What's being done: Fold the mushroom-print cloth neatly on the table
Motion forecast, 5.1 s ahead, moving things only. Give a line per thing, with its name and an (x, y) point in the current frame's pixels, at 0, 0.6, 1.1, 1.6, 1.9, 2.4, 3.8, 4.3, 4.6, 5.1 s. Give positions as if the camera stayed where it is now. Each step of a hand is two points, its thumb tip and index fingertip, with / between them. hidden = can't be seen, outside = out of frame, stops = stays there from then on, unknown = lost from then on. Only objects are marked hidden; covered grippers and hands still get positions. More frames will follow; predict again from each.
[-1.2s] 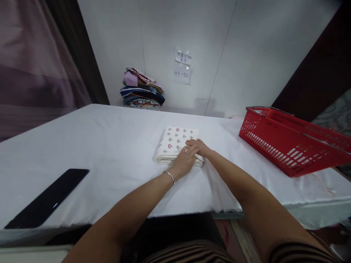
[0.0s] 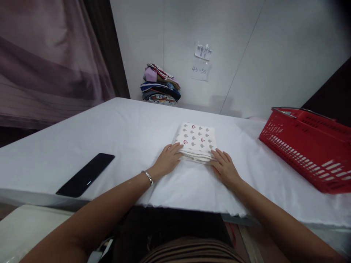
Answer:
left hand: (179, 159)/(182, 157) (183, 157)/(187, 158) (182, 158)/(187, 159) (186, 156)/(190, 156) (184, 156)/(191, 154) (186, 150)/(187, 148) (192, 130)/(190, 124) (191, 130)/(189, 124) (184, 135)/(179, 132) (179, 140)/(172, 133)
right hand: (214, 166)/(210, 165) (211, 164)/(207, 162) (210, 163)/(208, 163) (212, 166)/(208, 166) (207, 164)/(201, 156) (204, 166)/(196, 155) (199, 135)/(203, 131) (201, 135)/(205, 131) (207, 140)/(210, 135) (203, 147)/(206, 140)

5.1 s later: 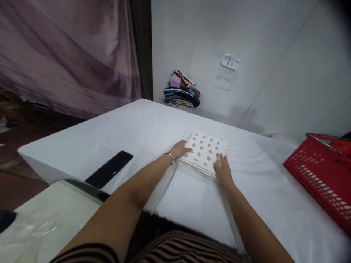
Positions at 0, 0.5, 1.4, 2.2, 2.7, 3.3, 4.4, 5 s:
left hand: (193, 151)/(187, 142) (181, 165)/(184, 152) (178, 164)/(179, 160) (179, 162)/(180, 160) (179, 162)/(179, 160) (179, 162)/(179, 159) (179, 163)/(188, 160) (192, 164)/(192, 166)
right hand: (216, 163)/(220, 155) (199, 171)/(198, 160) (199, 172)/(196, 164) (212, 179)/(212, 167) (212, 179)/(212, 166) (212, 179)/(212, 166) (215, 179)/(213, 168) (211, 172)/(207, 171)

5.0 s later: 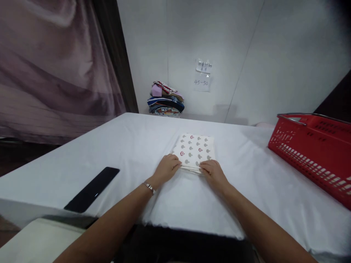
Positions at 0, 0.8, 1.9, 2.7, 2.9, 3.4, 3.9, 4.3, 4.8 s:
left hand: (181, 165)/(182, 167) (194, 160)/(194, 153) (216, 152)/(209, 154) (212, 153)/(208, 155) (212, 155)/(207, 154) (208, 153)/(207, 156) stops
right hand: (201, 168)/(198, 169) (218, 161)/(214, 158) (213, 158)/(211, 161) (216, 158)/(213, 160) (216, 157)/(215, 160) (214, 156)/(214, 159) stops

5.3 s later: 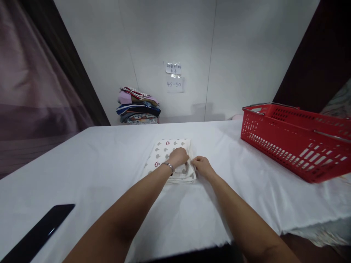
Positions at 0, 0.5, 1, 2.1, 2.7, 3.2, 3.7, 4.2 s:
left hand: (186, 159)/(186, 159) (189, 163)/(188, 163) (188, 161)/(186, 162) (189, 160)/(187, 163) (189, 161)/(187, 163) (187, 159)/(188, 162) (184, 160)/(187, 163) (186, 169)/(186, 160)

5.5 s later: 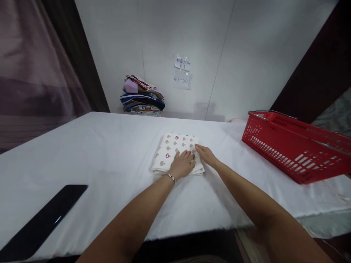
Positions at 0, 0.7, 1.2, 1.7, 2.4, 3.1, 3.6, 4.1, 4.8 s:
left hand: (195, 162)/(195, 156) (198, 165)/(197, 169) (198, 170)/(200, 172) (189, 173)/(192, 168) (165, 165)/(173, 165) (156, 168)/(162, 162) (164, 159)/(166, 156) unknown
right hand: (196, 147)/(193, 145) (202, 169)/(205, 173) (204, 169)/(206, 167) (202, 165)/(203, 162) (201, 169)/(202, 165) (201, 170)/(201, 168) (201, 172)/(197, 171) (174, 163)/(175, 149) (183, 158)/(184, 150)

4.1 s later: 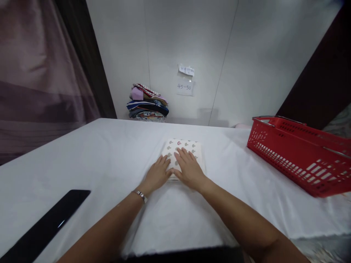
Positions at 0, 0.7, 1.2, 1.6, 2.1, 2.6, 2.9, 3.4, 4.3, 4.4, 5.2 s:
white mushroom-print cloth: (182, 158) (181, 159) (182, 161) (182, 163) (182, 161) (181, 159) (182, 158) (187, 163) (188, 164) (187, 165) (185, 166)
right hand: (176, 170)/(177, 155) (185, 165)/(187, 156) (187, 150)/(192, 144) (188, 150)/(191, 145) (187, 149)/(191, 145) (180, 166)/(183, 156) (197, 164)/(200, 155) (208, 163)/(209, 153) (186, 173)/(186, 162) (188, 171)/(187, 160) (188, 153)/(190, 144)

